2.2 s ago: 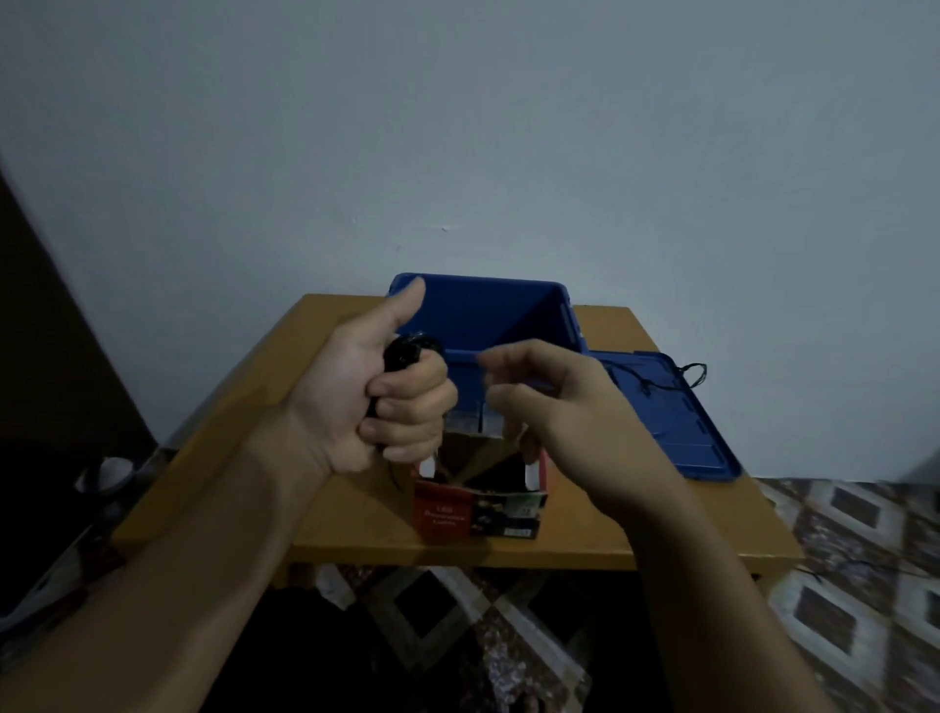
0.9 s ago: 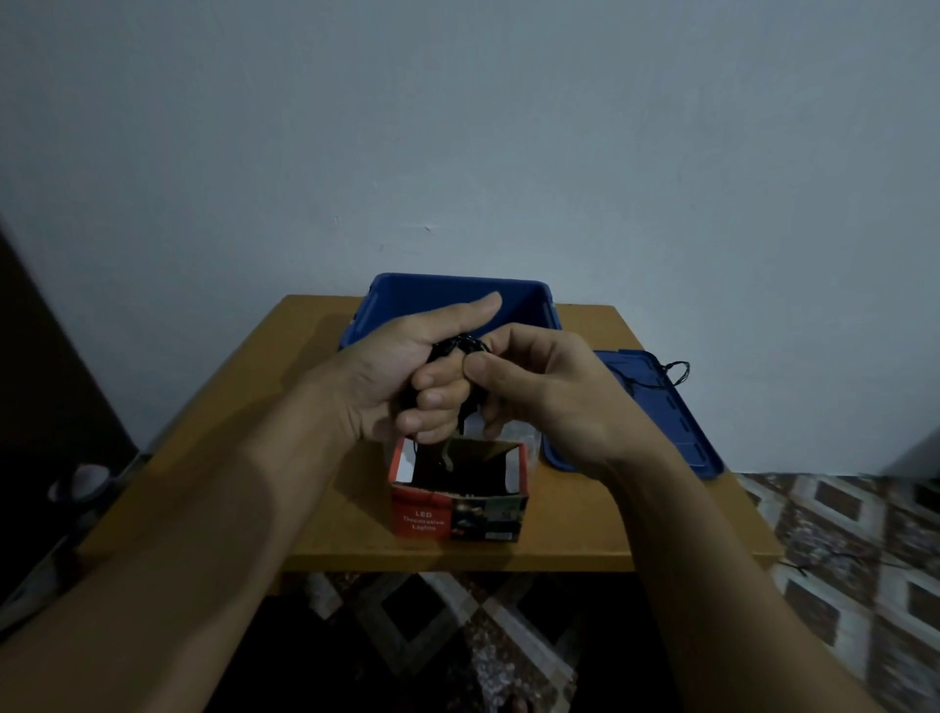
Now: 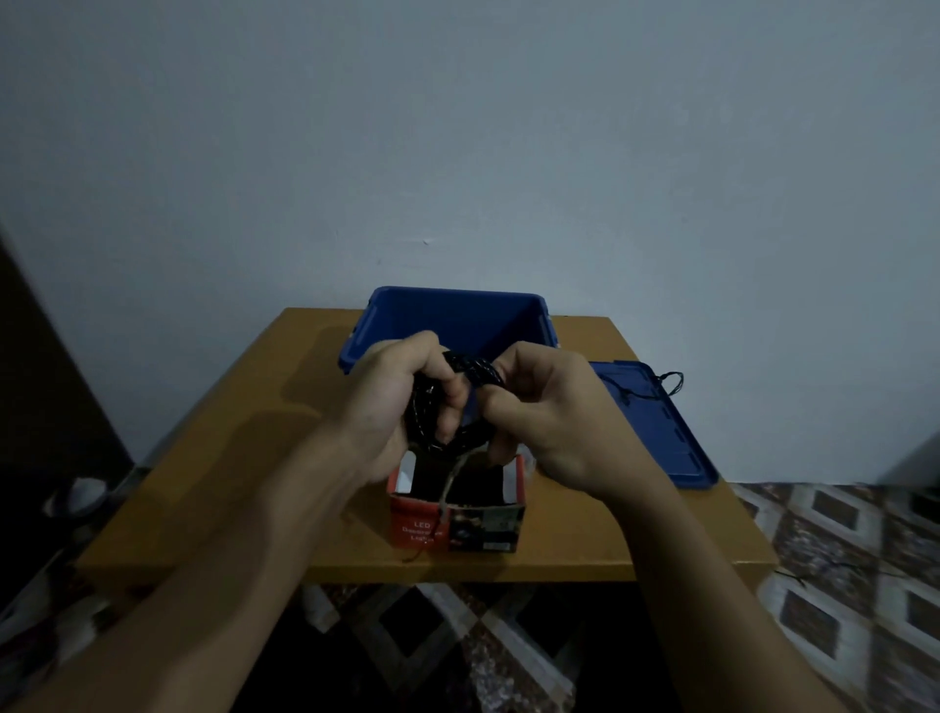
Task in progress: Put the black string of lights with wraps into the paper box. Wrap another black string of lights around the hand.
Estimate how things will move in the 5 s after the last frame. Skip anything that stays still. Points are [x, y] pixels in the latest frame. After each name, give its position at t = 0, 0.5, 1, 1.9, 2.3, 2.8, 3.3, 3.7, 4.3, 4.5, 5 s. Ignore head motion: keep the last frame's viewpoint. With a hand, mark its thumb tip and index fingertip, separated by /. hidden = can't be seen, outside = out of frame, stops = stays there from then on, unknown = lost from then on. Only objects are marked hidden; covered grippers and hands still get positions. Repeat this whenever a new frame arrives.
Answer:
coiled black string of lights: [452, 400] [469, 385] [455, 428] [440, 477] [450, 483] [449, 479] [444, 483] [447, 472] [446, 476] [470, 481] [470, 481]
left hand: [448, 371]/[452, 391] [454, 365]/[466, 368] [435, 420]/[441, 423] [450, 490]/[425, 469] [446, 498]/[432, 463] [449, 494]/[444, 463] [458, 512]/[452, 485] [449, 512]/[445, 472] [462, 497]/[424, 419] [475, 412]/[449, 363] [605, 356]/[599, 362]
right hand: [484, 391]/[495, 400] [505, 373]/[508, 382] [482, 422]/[493, 429] [458, 463]/[458, 463] [477, 448]/[485, 441] [466, 447]/[463, 451] [452, 472]/[463, 485] [470, 461]/[468, 476] [483, 453]/[476, 465] [525, 433]/[517, 444] [668, 375]/[651, 373]

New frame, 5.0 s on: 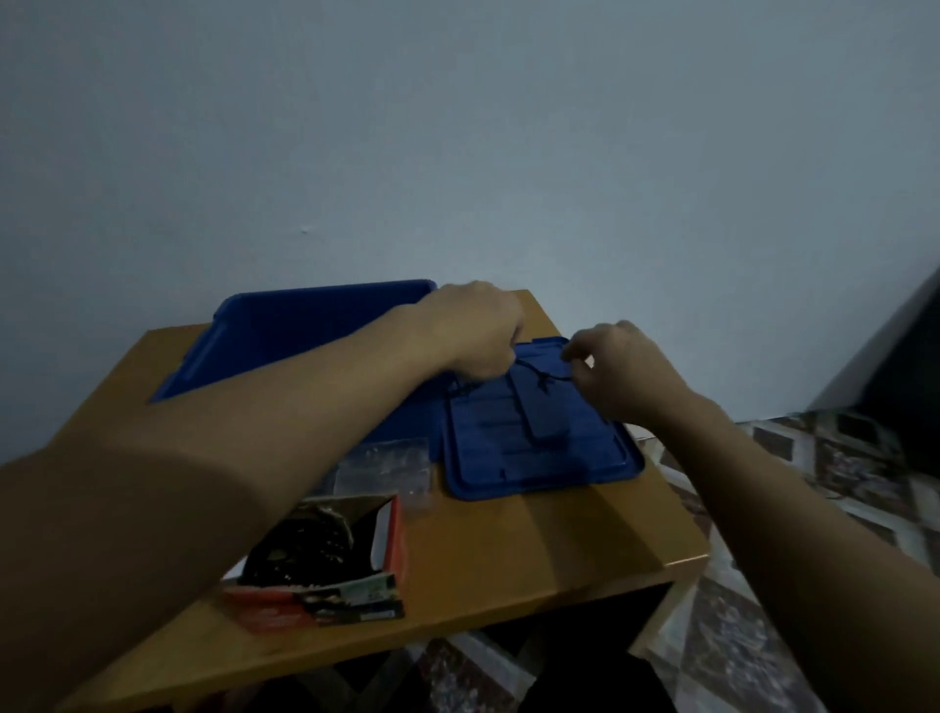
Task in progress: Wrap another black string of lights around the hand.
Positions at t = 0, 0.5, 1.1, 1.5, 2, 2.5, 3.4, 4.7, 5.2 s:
long black string of lights: [543, 378] [558, 376] [616, 278] [651, 297] [765, 510] [868, 697] [851, 662] outside outside
left hand: [503, 347]/[498, 353] [530, 385]/[536, 362] [549, 293]/[543, 301] [571, 286]/[560, 304] [708, 477]/[687, 502] outside/[772, 686] [814, 641]/outside outside [859, 580]/[690, 698]
right hand: [580, 356]/[563, 354] [583, 375]/[585, 374] [706, 274]/[692, 287] [775, 350]/[744, 333] [851, 607]/[747, 522] outside outside outside outside/[903, 584]

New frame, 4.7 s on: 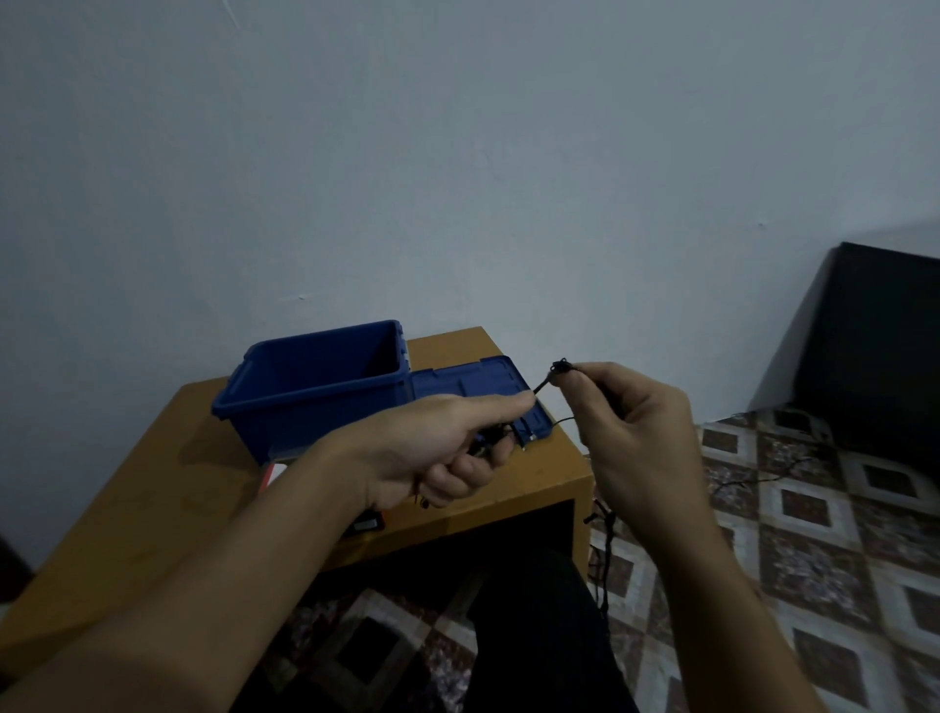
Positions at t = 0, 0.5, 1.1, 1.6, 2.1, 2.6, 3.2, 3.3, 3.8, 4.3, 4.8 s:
long black string of lights: [507, 422] [495, 425] [468, 361] [440, 369] [445, 371] [429, 339] [475, 431] [474, 430] [477, 428] [486, 424] [466, 382]
left hand: [543, 402]/[501, 461] [512, 372]/[499, 469] [476, 309]/[531, 365] [431, 297]/[475, 298] [460, 316]/[500, 350] [451, 342]/[488, 358] [508, 359]/[518, 472] [506, 349]/[513, 475] [509, 351]/[461, 455] [520, 363]/[459, 454] [489, 336]/[478, 405]
right hand: [568, 370]/[552, 380] [565, 375]/[549, 383] [486, 427]/[494, 480] [470, 447]/[464, 482] [499, 425]/[508, 468] [512, 408]/[542, 467] [525, 405]/[517, 426] [526, 408]/[517, 422] [526, 409]/[517, 411] [518, 410]/[509, 413] [520, 410]/[483, 392]

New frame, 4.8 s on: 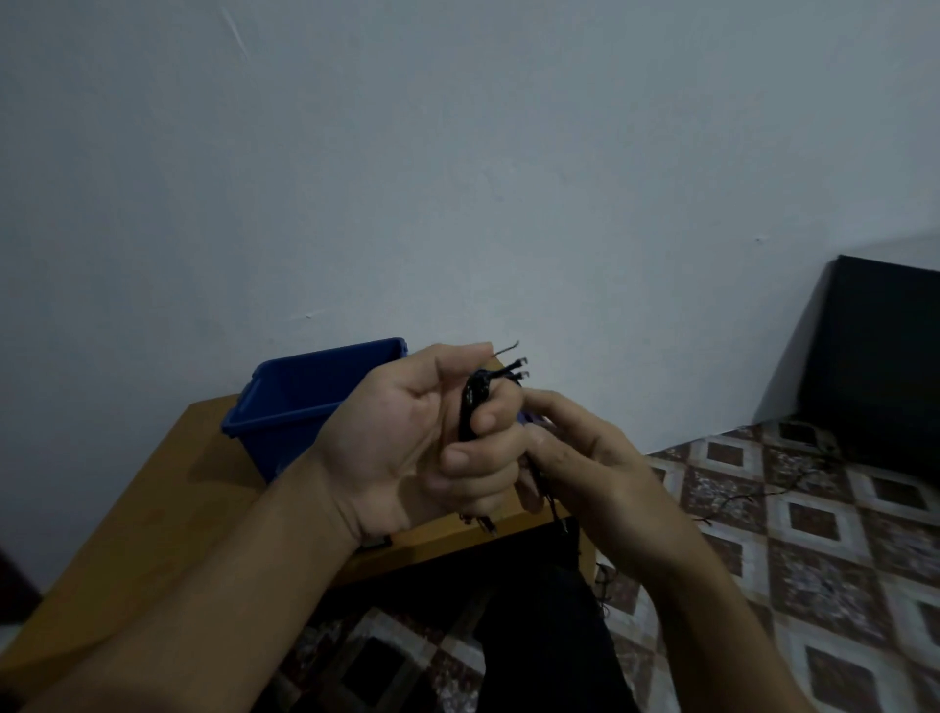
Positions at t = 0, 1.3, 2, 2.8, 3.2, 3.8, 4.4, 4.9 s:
long black string of lights: [473, 401] [445, 389] [421, 384] [490, 476] [491, 450] [482, 406] [478, 397] [460, 395]
left hand: [495, 357]/[486, 424] [405, 312]/[466, 312] [380, 313]/[425, 322] [519, 411]/[511, 489] [518, 367]/[465, 472] [500, 362]/[491, 438] [471, 320]/[517, 331] [461, 335]/[489, 323]
right hand: [525, 427]/[489, 410] [492, 480]/[485, 507] [481, 488]/[501, 535] [523, 449]/[570, 492] [561, 416]/[581, 448] [525, 423]/[522, 457] [504, 466]/[497, 482] [490, 483]/[484, 477]

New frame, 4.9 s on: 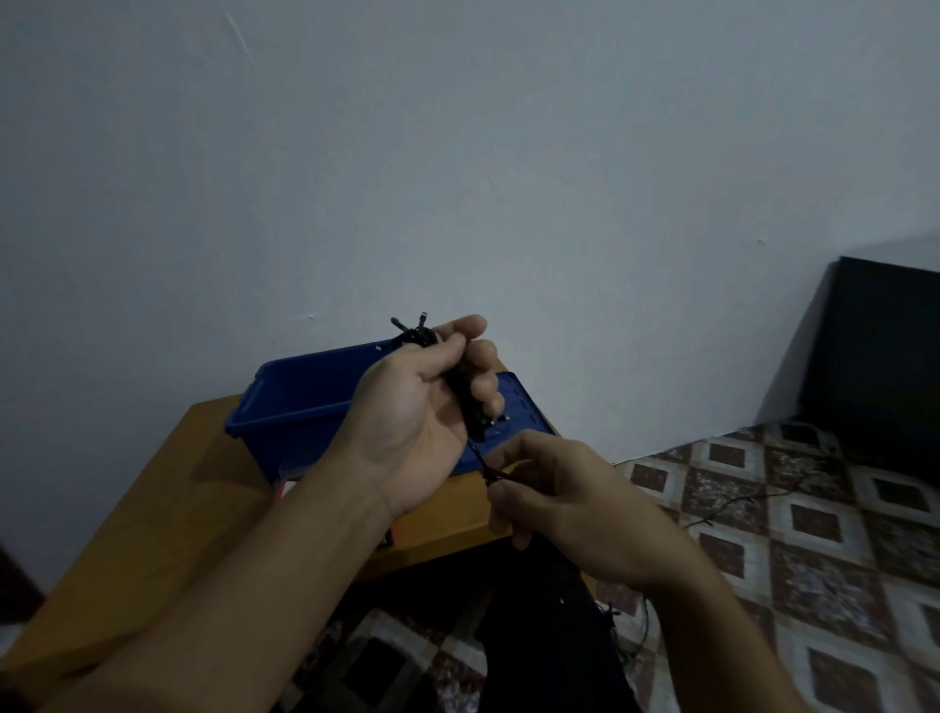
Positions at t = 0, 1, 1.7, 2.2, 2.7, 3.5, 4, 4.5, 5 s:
long black string of lights: [463, 395] [435, 349] [492, 450] [500, 431] [484, 407] [448, 385] [425, 379] [421, 370] [452, 389]
left hand: [464, 336]/[492, 324] [476, 353]/[500, 375] [528, 371]/[497, 493] [534, 378]/[472, 455] [491, 332]/[525, 426] [422, 297]/[471, 332] [402, 303]/[446, 312] [405, 296]/[453, 305] [484, 338]/[525, 403]
right hand: [493, 483]/[486, 477] [497, 449]/[545, 495] [528, 415]/[538, 460] [539, 412]/[530, 416] [507, 436]/[490, 448] [490, 456]/[476, 470] [488, 462]/[473, 447] [486, 456]/[500, 504] [498, 463]/[523, 477]

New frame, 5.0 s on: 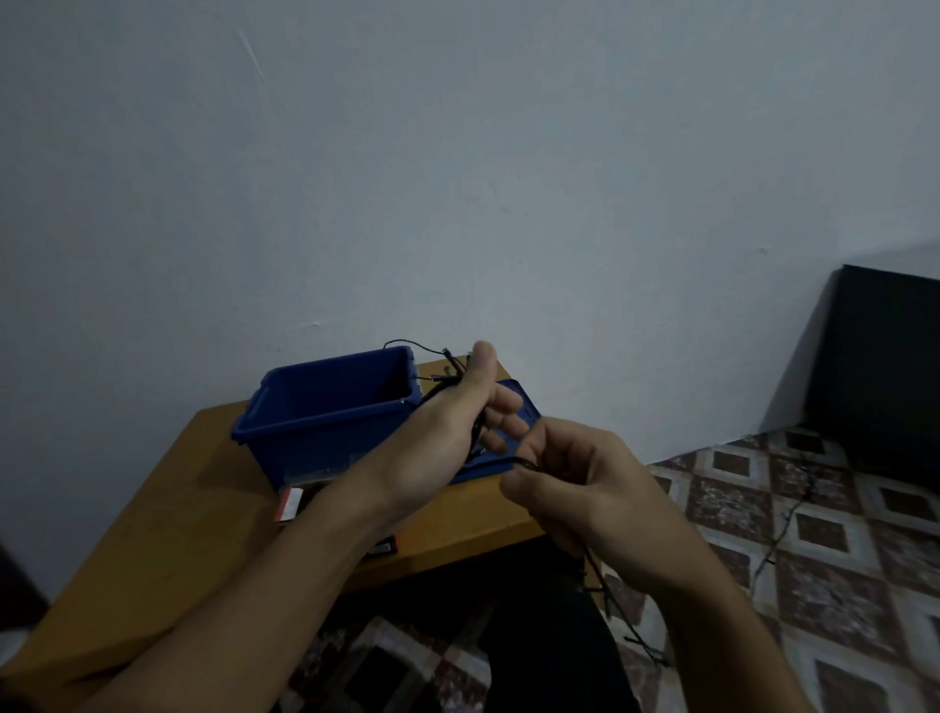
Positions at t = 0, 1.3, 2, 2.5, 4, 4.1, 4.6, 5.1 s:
long black string of lights: [458, 397] [478, 440] [441, 377] [431, 362] [473, 421] [478, 462] [475, 485] [473, 458]
left hand: [490, 348]/[530, 411] [517, 410]/[434, 465] [439, 307]/[463, 384] [413, 293]/[454, 349] [533, 396]/[495, 513] [526, 398]/[492, 521] [516, 390]/[501, 550] [517, 416]/[504, 518]
right hand: [503, 471]/[528, 485] [521, 442]/[515, 445] [507, 453]/[496, 481] [506, 457]/[490, 482] [515, 518]/[503, 473] [512, 506]/[512, 467] [506, 458]/[516, 479] [524, 431]/[513, 442]

